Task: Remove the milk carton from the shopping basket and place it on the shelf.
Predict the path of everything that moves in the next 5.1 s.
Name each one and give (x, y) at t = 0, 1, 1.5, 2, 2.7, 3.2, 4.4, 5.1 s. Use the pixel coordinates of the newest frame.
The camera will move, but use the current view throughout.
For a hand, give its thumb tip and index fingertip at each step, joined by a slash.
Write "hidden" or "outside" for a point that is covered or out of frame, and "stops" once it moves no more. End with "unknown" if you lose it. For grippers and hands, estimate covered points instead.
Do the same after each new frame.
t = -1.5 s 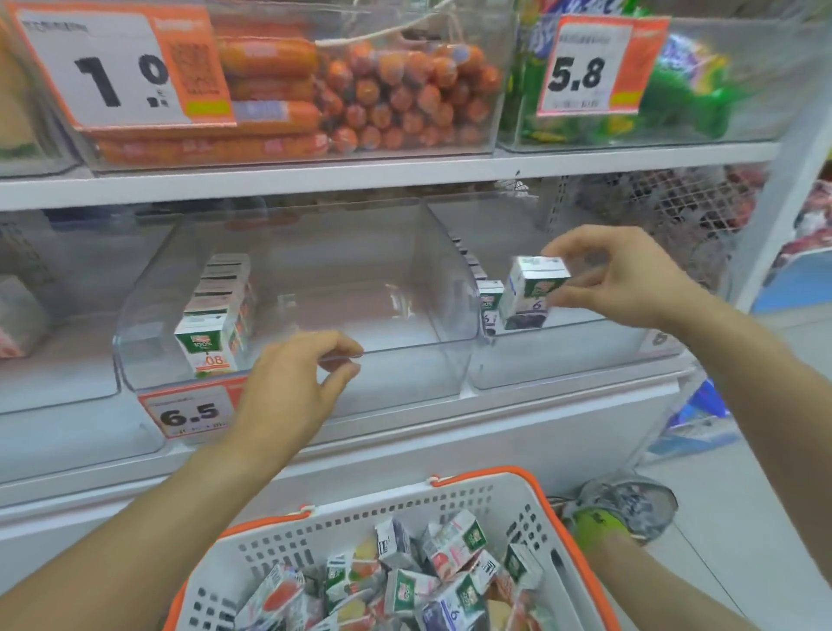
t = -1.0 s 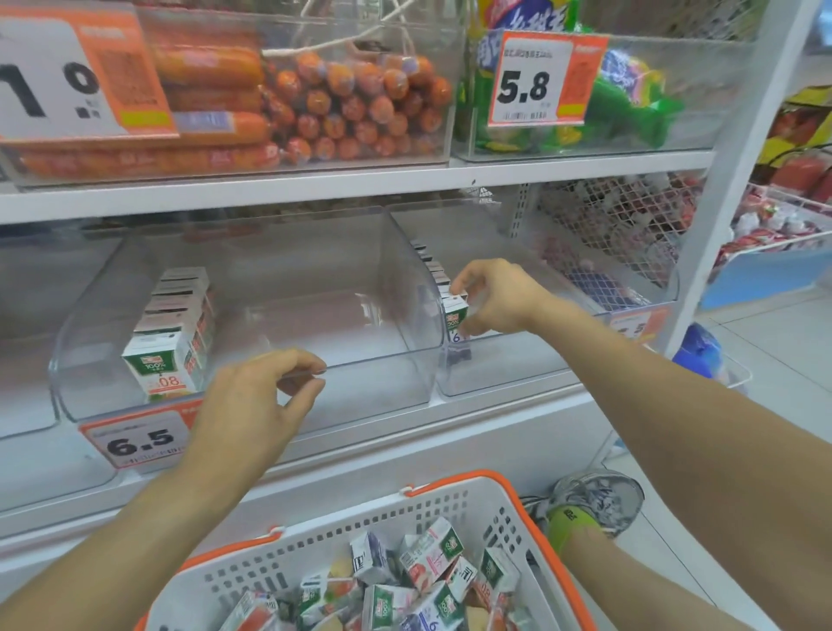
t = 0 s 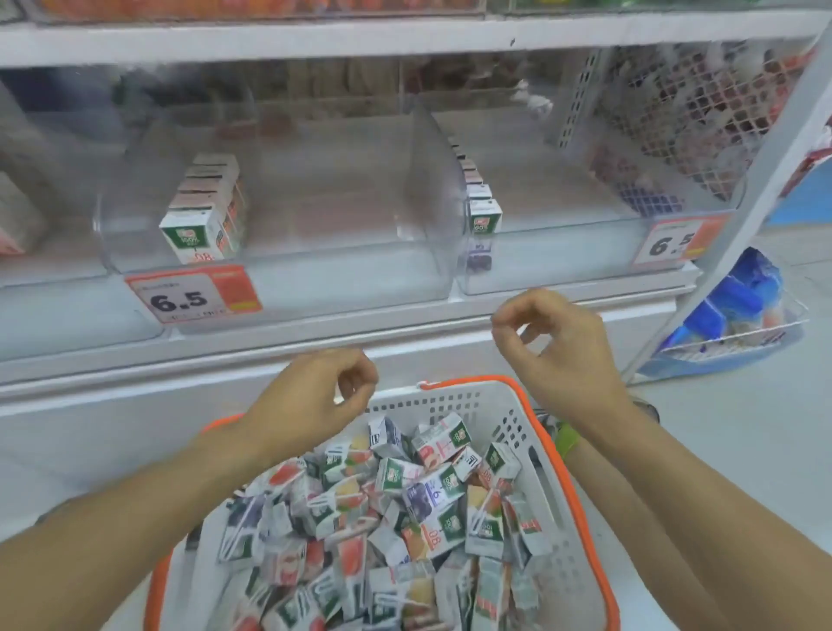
orange juice carton: hidden (398, 536) (383, 529) (377, 511) (365, 507) (394, 513) (371, 573) (156, 142)
orange juice carton: (485, 523) (478, 527) (479, 528) (465, 485) (475, 484) (448, 530) (399, 540) (126, 176)
left hand: (368, 386)/(374, 385) (389, 540)/(383, 519) (404, 553)/(387, 514) (364, 495)/(367, 504) (372, 510)/(348, 488) (389, 466)/(405, 484) (411, 532)/(407, 545) (108, 234)/(44, 190)
right hand: (500, 327)/(494, 323) (493, 577)/(476, 507) (476, 569)/(468, 503) (466, 489)/(470, 462) (485, 484)/(476, 452) (452, 503)/(448, 481) (418, 537)/(390, 499) (154, 189)/(178, 122)

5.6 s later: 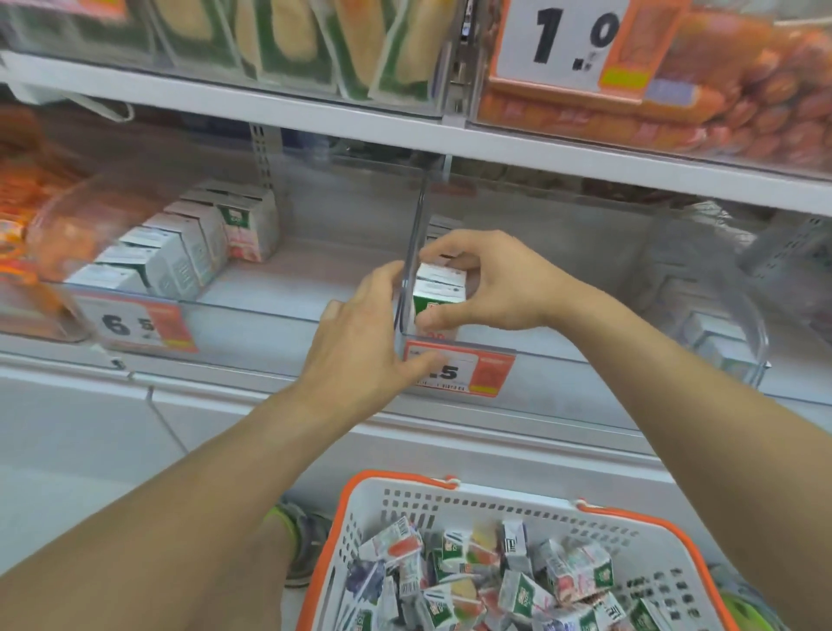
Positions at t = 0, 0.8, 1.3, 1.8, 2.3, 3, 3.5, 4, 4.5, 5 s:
orange juice carton: (442, 276) (438, 305) stops
orange juice carton: (438, 307) (439, 331) stops
purple grape juice carton: (569, 622) (569, 622) (569, 622) (569, 622) outside outside (700, 582) (818, 363) (740, 396) (735, 406)
pink peach juice carton: (524, 596) (524, 596) (524, 596) (524, 596) (524, 596) (537, 601) (577, 575) (701, 454) (604, 452) (446, 459)
left hand: (451, 354)/(407, 258) (448, 351)/(414, 261) (435, 372)/(403, 269) (441, 615)/(434, 588) outside/(508, 625) (530, 606)/(519, 609) (596, 613)/(587, 568) (716, 451)/(694, 418) (596, 431)/(596, 414) (455, 421)/(443, 354)
right hand: (416, 326)/(418, 267) (453, 319)/(451, 296) (510, 309)/(507, 308) (554, 611)/(552, 599) outside/(570, 605) outside/(594, 630) (721, 617)/(732, 540) outside (785, 391)/(764, 386) (450, 482)/(445, 379)

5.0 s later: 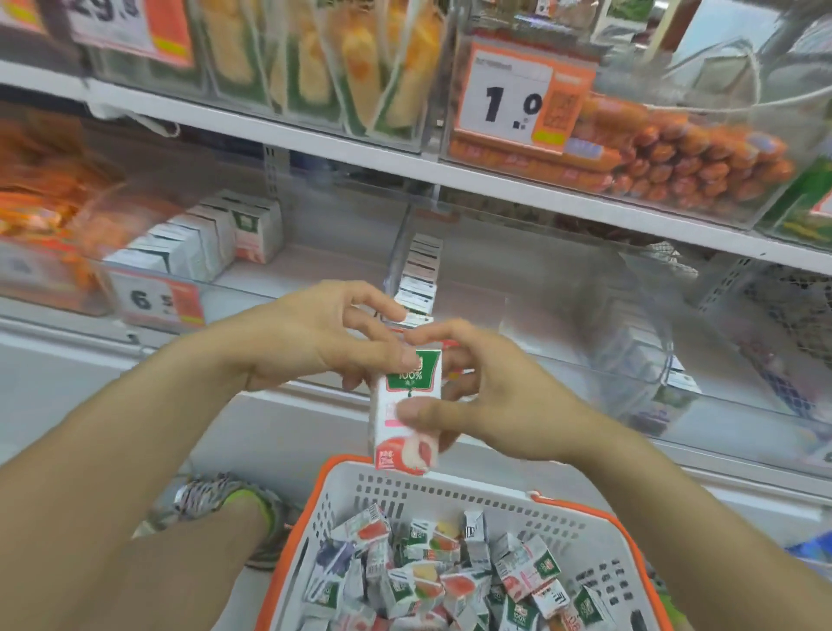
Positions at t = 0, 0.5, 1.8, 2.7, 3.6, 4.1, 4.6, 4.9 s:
pink peach juice carton: (407, 407) (243, 220) (238, 247) stops
orange juice carton: outside outside outside outside outside (507, 575) (517, 471) (551, 403)
purple grape juice carton: outside outside outside outside outside (439, 582) (443, 433) (481, 374)
left hand: (412, 364)/(409, 326) (211, 295)/(179, 267) outside/(385, 628) outside outside/(402, 625) (475, 597)/(476, 589) (488, 476)/(461, 443) (529, 388)/(500, 389)
right hand: (406, 412)/(409, 342) (233, 226)/(261, 201) outside outside outside/(495, 624) (531, 579)/(540, 547) (548, 501)/(555, 450) (580, 431)/(591, 400)

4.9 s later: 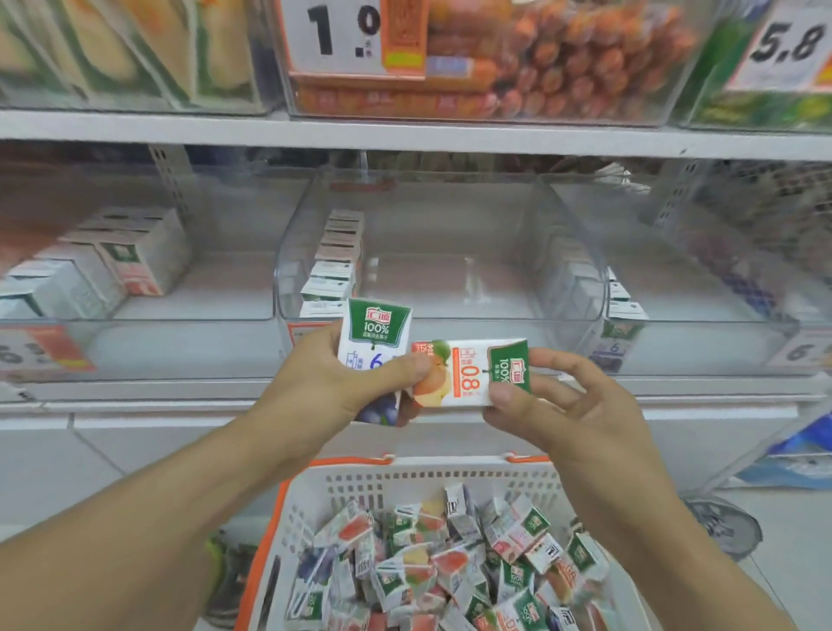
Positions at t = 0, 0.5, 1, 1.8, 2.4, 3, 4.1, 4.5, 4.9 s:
orange juice carton: (471, 372) (420, 236) (380, 241) stops
purple grape juice carton: (373, 360) (326, 306) (242, 291) (169, 331) (556, 269) (641, 244) (595, 240) stops
left hand: (428, 365)/(410, 369) (358, 325)/(353, 312) (272, 298)/(279, 283) (209, 339)/(227, 326) (456, 292)/(447, 278) (577, 329)/(582, 326) (570, 462)/(589, 465) (509, 564)/(501, 524) (525, 539)/(511, 519)
right hand: (499, 400)/(517, 358) (433, 248)/(458, 216) (388, 234)/(383, 218) (200, 305)/(202, 284) (607, 295)/(603, 248) (644, 244)/(650, 226) (635, 479)/(637, 471) (605, 566)/(573, 540) (604, 558)/(559, 521)

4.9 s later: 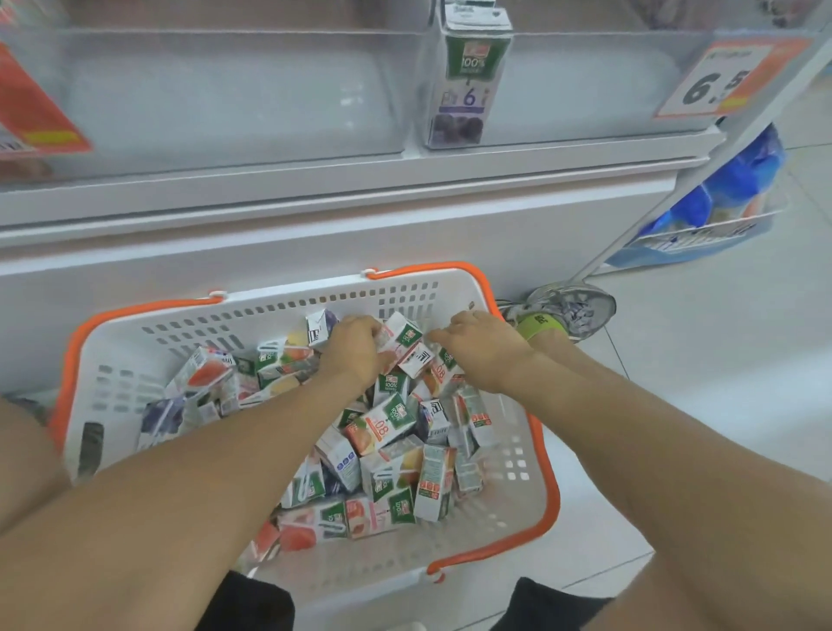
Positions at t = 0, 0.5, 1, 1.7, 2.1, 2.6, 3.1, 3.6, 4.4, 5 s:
pink peach juice carton: (397, 340) (363, 333) (227, 346) outside outside outside hidden outside outside outside
orange juice carton: (438, 370) (426, 359) (350, 361) outside outside outside stops
left hand: (395, 352)/(382, 337) (371, 344)/(360, 352) (274, 427)/(308, 358) outside outside outside outside outside (158, 454)/(145, 430) (238, 545)/(249, 472)
right hand: (470, 356)/(429, 330) (442, 376)/(435, 325) (412, 372)/(365, 263) outside outside unknown

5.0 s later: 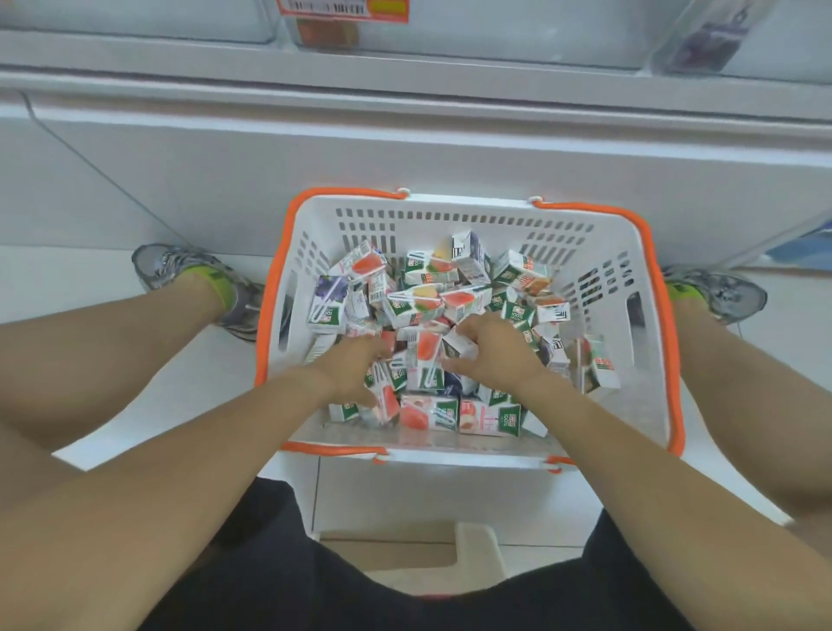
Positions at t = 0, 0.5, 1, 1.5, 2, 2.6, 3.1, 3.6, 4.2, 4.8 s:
purple grape juice carton: (460, 349) (461, 344) (525, 243) outside outside outside outside hidden hidden hidden
pink peach juice carton: (381, 390) (381, 385) (485, 296) (685, 67) outside outside outside outside outside outside
left hand: (375, 403)/(387, 353) (388, 380)/(381, 340) (465, 292)/(469, 255) (678, 42)/(652, 43) outside outside outside outside outside outside
right hand: (442, 362)/(458, 333) (464, 331)/(483, 308) (568, 231)/(576, 196) outside outside outside outside outside outside outside

